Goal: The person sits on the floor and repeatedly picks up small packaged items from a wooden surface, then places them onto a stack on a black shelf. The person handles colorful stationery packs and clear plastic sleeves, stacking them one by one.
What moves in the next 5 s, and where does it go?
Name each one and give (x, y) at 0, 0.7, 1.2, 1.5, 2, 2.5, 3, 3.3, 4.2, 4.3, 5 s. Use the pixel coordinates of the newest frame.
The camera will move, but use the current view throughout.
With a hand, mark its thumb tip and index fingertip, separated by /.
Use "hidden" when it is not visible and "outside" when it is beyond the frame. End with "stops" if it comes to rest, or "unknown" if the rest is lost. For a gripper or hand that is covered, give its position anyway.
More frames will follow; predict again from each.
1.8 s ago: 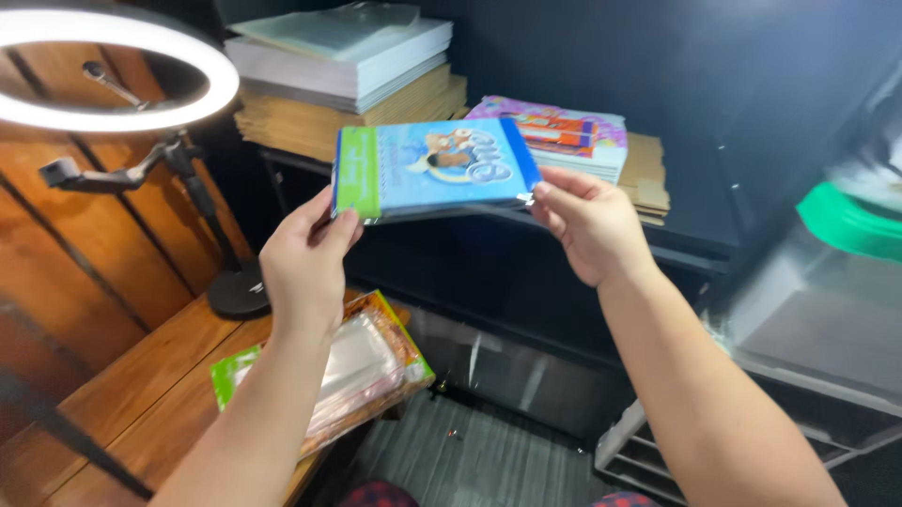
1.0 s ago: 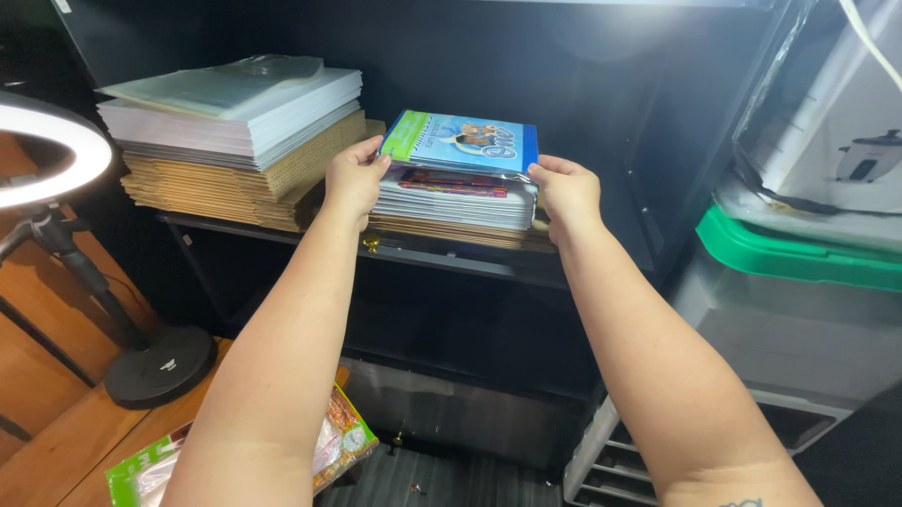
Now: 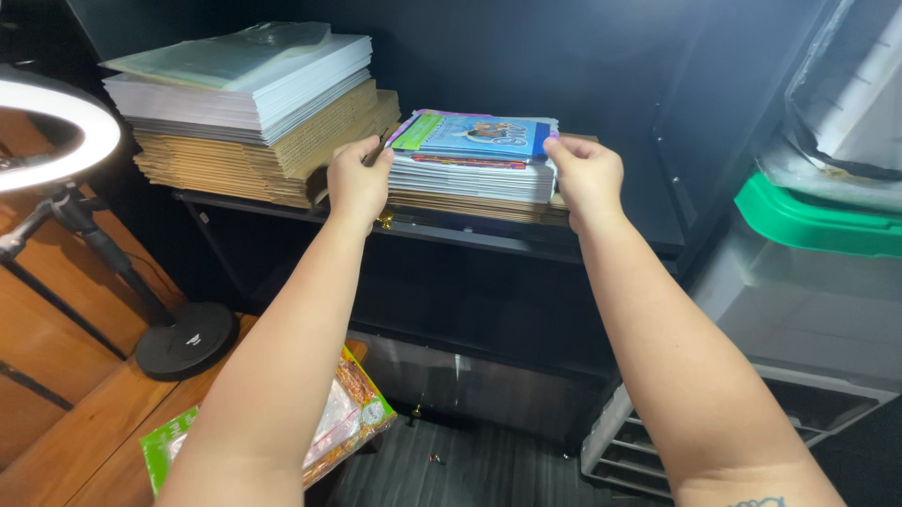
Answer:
blue and green stationery pack: (469, 137) (463, 167) (463, 167) (463, 167) (463, 167) (463, 167) (463, 167) (463, 167) (463, 167) (463, 167) hidden
pack of clear plastic sleeves: (330, 420) (330, 420) (330, 420) (330, 420) (252, 453) (246, 457) (245, 453) (246, 454) (197, 441) (200, 401) (456, 120)
left hand: (391, 153)/(376, 140) (207, 445)/(198, 429) outside outside outside outside outside outside outside/(129, 492) (126, 473)/(123, 450) (358, 137)/(352, 135)
right hand: (542, 141)/(550, 143) (474, 298)/(475, 289) (384, 372)/(382, 363) (367, 406)/(369, 390) (365, 411)/(374, 398) (357, 409)/(360, 407) (347, 411)/(353, 406) (341, 417)/(351, 407) (329, 395)/(325, 381) (347, 359)/(344, 342) (550, 130)/(555, 115)

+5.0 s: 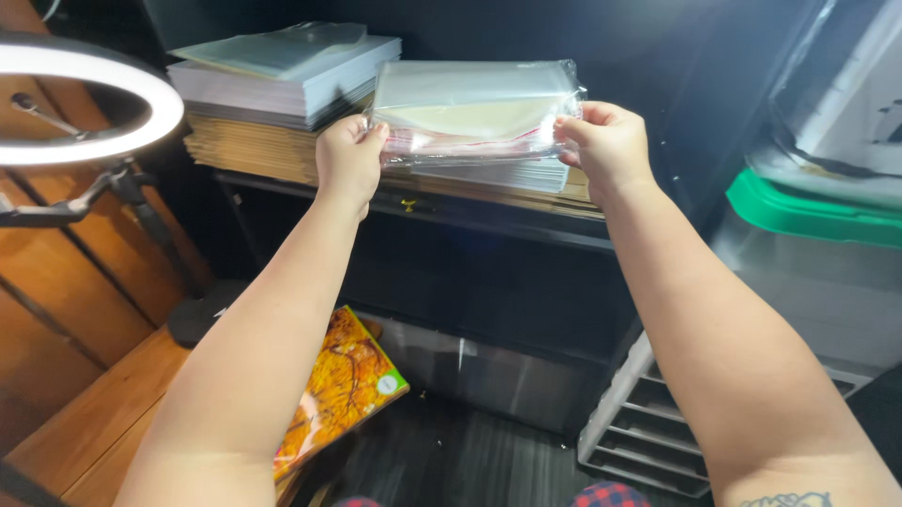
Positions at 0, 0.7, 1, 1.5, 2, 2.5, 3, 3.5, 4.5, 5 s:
pack of clear plastic sleeves: (475, 113) (494, 115) (494, 131) (489, 129) (489, 134) (489, 134) (489, 134) (489, 123) (488, 114) (487, 113)
stack of white booklets with colorful covers: (493, 172) (493, 172) (493, 172) (493, 172) (493, 172) (493, 172) (484, 169) (484, 156) (483, 143) (485, 142)
thin stack of flat brown cardboard: (493, 194) (493, 194) (493, 194) (493, 194) (493, 194) (490, 197) (490, 194) (490, 180) (489, 168) (490, 168)
left hand: (387, 126)/(381, 124) (420, 110)/(417, 110) (416, 128)/(406, 126) (387, 123)/(386, 130) (415, 215)/(417, 206) (481, 238)/(455, 199) (496, 233)/(463, 188) (500, 209)/(464, 179) (505, 185)/(463, 163) (503, 183)/(462, 161)
right hand: (556, 125)/(560, 112) (561, 133)/(561, 124) (553, 148)/(562, 150) (575, 148)/(591, 156) (587, 215)/(593, 207) (545, 213)/(585, 189) (538, 212)/(572, 202) (536, 196)/(566, 187) (536, 182)/(560, 171) (531, 179)/(570, 162)

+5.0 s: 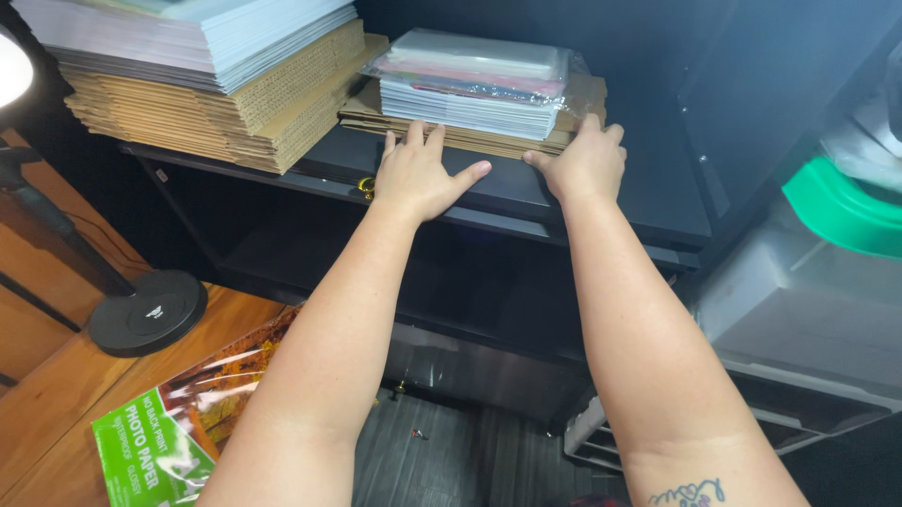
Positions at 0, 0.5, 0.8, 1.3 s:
stack of white booklets with colorful covers: (468, 107) (470, 109) (465, 151) (465, 151)
thin stack of flat brown cardboard: (476, 138) (475, 139) (484, 138) (508, 163)
left hand: (492, 161)/(441, 128) (487, 167)/(443, 129) (442, 236)/(432, 198) (151, 482)/(132, 474)
right hand: (529, 153)/(579, 131) (528, 160)/(587, 126) (538, 157)/(598, 128) (467, 273)/(465, 260)

